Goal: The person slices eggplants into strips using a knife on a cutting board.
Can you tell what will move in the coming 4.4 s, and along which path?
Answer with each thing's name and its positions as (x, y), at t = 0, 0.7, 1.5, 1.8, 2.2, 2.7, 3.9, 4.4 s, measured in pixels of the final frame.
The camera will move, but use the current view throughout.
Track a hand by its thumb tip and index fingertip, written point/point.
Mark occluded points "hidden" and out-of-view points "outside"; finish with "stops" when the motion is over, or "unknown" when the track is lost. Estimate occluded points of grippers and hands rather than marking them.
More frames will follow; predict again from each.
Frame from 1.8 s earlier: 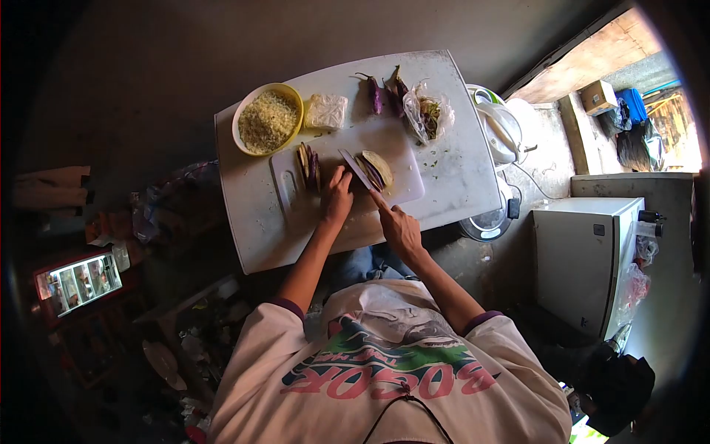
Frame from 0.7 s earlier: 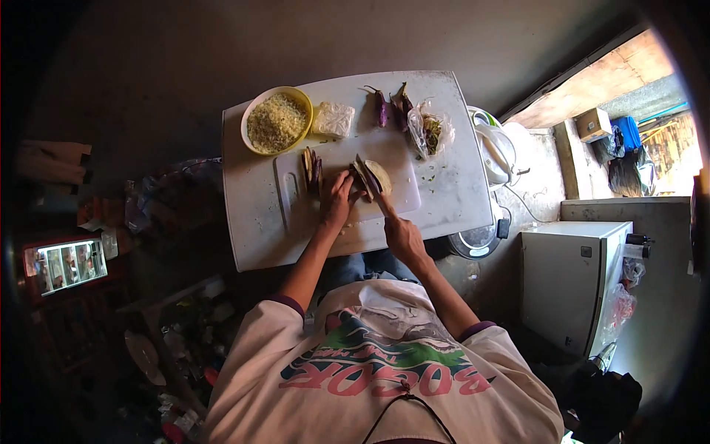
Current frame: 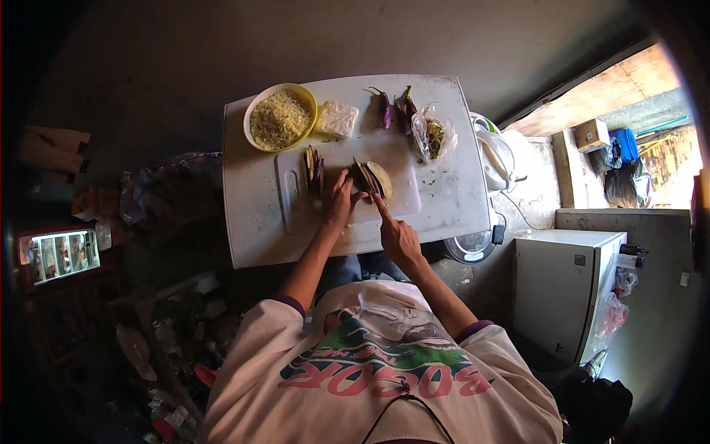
kitchen knife: (368, 182) (362, 172) (359, 170) (364, 178) (364, 177) (357, 165) (384, 172) (381, 178)
thin eggplant slice: (361, 181) (358, 180) (355, 183) (358, 182) (359, 182) (357, 183) (357, 180) (345, 189)
left hand: (369, 193)/(350, 178) (369, 193)/(353, 179) (353, 188)/(348, 182) stops
right hand: (388, 226)/(381, 194) (383, 211)/(375, 183) (376, 209)/(370, 180) (381, 221)/(376, 191) (379, 220)/(376, 190) (372, 207)/(368, 177) (399, 210)/(397, 185) (398, 214)/(394, 189)

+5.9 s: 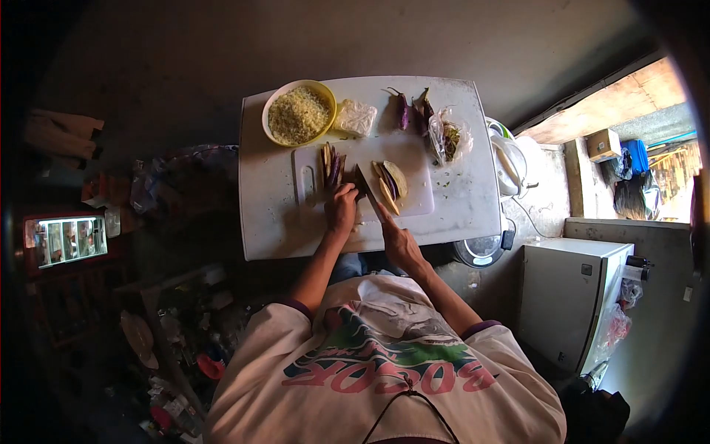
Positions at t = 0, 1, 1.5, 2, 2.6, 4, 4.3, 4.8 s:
kitchen knife: (368, 192) (360, 178) (359, 178) (359, 177) (402, 214) (373, 186) (357, 186) (421, 194)
thin eggplant slice: (359, 191) (358, 188) (356, 188) (356, 187) (357, 183) (349, 177) (345, 192) (342, 174)
pale eggplant strip: (387, 195) (387, 195) (387, 195) (387, 195) (388, 198) (367, 192) (348, 202) (340, 179)
left hand: (351, 196)/(357, 190) (351, 194)/(358, 189) (353, 193)/(356, 189) (355, 197)/(356, 187) (365, 205)/(362, 194) (352, 202)/(352, 189) (349, 200)/(344, 189) (398, 199)/(395, 184)
right hand: (386, 229)/(384, 204) (378, 218)/(375, 193) (375, 217)/(373, 190) (378, 211)/(374, 187) (416, 253)/(416, 230) (381, 225)/(382, 201) (371, 221)/(370, 198) (427, 230)/(433, 208)

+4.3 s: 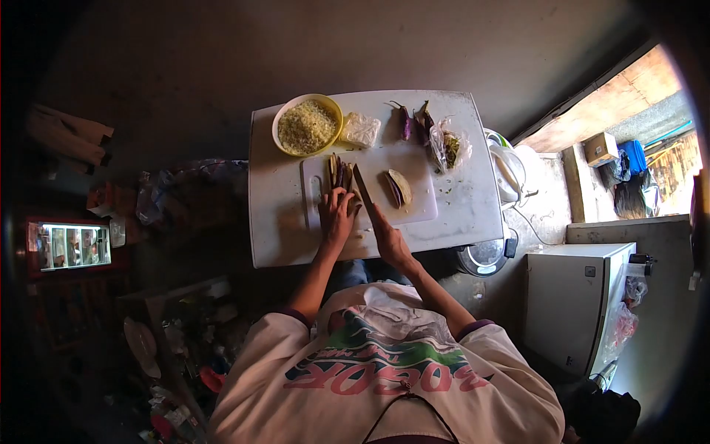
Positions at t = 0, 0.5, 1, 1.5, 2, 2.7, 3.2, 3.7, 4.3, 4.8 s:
kitchen knife: (364, 192) (425, 198) (413, 199) (412, 199) (411, 201) (413, 200) (408, 197) (396, 204) (394, 202) (383, 182)
thin eggplant slice: (352, 200) (349, 182) stops
purple-skinned eggplant slice: (395, 189) (394, 185) (393, 190) (392, 190) (391, 191) (382, 191) (386, 197) (384, 199) stops
pale eggplant strip: (356, 208) (348, 186) (348, 186) (348, 186) (348, 186) hidden hidden hidden hidden hidden
left hand: (357, 207)/(352, 195) (403, 204)/(400, 191) (396, 203)/(388, 185) (397, 203)/(389, 182) (392, 193)/(383, 186) (382, 191)/(377, 184) (378, 202)/(382, 191) (374, 208)/(375, 189) (373, 206)/(376, 194) (370, 206)/(374, 196)
right hand: (378, 226)/(377, 204) (432, 233)/(437, 212) (427, 235)/(427, 212) (426, 235)/(427, 211) (424, 237)/(425, 216) (423, 236)/(424, 214) (420, 235)/(421, 211) (413, 240)/(410, 216) (414, 239)/(409, 215) (401, 219)/(398, 195)

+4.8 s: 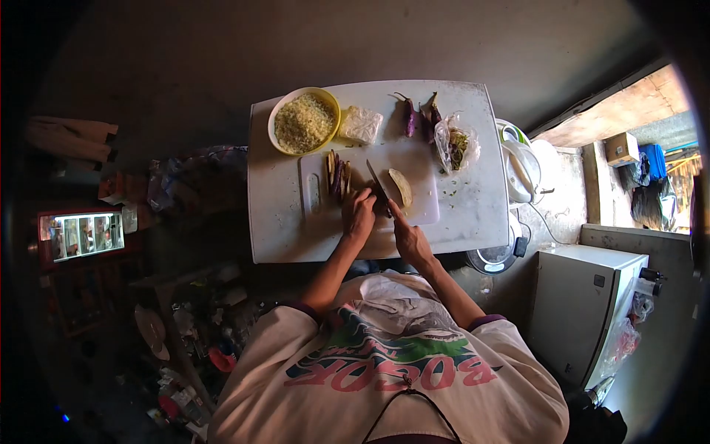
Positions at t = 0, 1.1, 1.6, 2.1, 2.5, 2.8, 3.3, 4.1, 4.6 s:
kitchen knife: (379, 185) (379, 186) (374, 178) (372, 173) (381, 193) (380, 190) (378, 187) (392, 193) (359, 194)
purple-skinned eggplant slice: (379, 200) (382, 203) (381, 201) (382, 199) (382, 199) (381, 199) (380, 199) (381, 192) (351, 190)
left hand: (367, 207)/(372, 197) (370, 203)/(373, 196) (372, 200)/(372, 197) (373, 202)/(374, 198) (373, 200)/(374, 197) (374, 201)/(376, 194) (371, 206)/(372, 189) (386, 217)/(378, 192) (353, 202)/(346, 185)
right hand: (397, 225)/(395, 200) (398, 226)/(393, 200) (392, 216)/(389, 191) (392, 213)/(389, 186) (399, 234)/(394, 207) (398, 230)/(394, 204) (396, 225)/(392, 201) (405, 229)/(404, 207) (371, 228)/(369, 204)

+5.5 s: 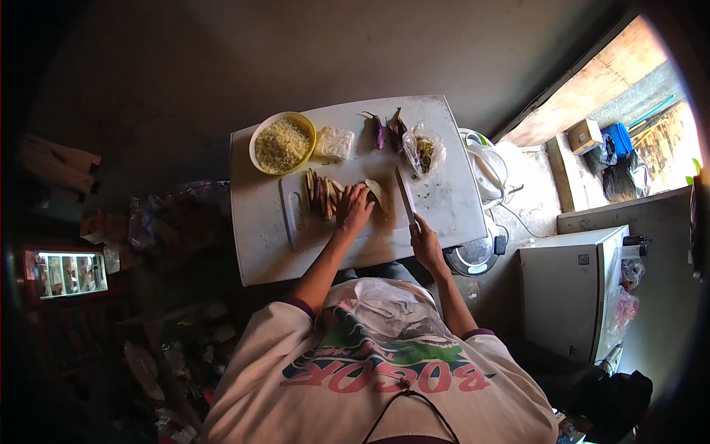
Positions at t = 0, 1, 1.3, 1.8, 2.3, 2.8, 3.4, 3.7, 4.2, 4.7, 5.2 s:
kitchen knife: (406, 198) (391, 188) (398, 190) (405, 197) (405, 197) (405, 198) (406, 201) (393, 193) (390, 202) (387, 200) (386, 194)
left hand: (372, 202)/(369, 189) (345, 195)/(345, 186) (377, 192)/(365, 182) (387, 195)/(366, 174) (380, 194)/(359, 175) (385, 190)/(367, 175) (382, 201)/(374, 178) (370, 207)/(368, 182) (367, 216)/(368, 191) stops
right hand: (412, 227)/(414, 215) (405, 213)/(405, 203) (413, 215)/(411, 203) (422, 221)/(419, 212) (421, 220)/(418, 211) (419, 222)/(416, 212) (421, 228)/(418, 212) (410, 225)/(406, 204) (405, 234)/(403, 212) (400, 234)/(399, 209) (399, 231)/(398, 208)

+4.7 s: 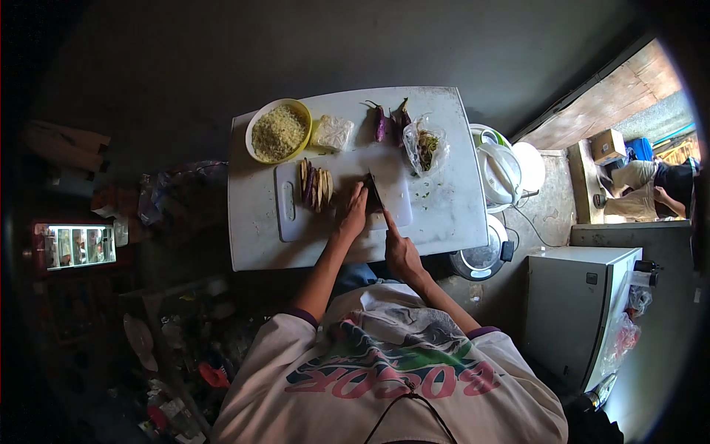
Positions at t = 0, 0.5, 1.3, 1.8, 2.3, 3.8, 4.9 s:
kitchen knife: (378, 198) (378, 191) (373, 176) (371, 170) (371, 175) (375, 187) (377, 187)
right hand: (389, 235)/(390, 209) (388, 232)/(389, 207) (383, 218)/(385, 192) (382, 209)/(383, 183) (382, 220)/(381, 193) (388, 227)/(388, 202) (387, 221)/(394, 208)

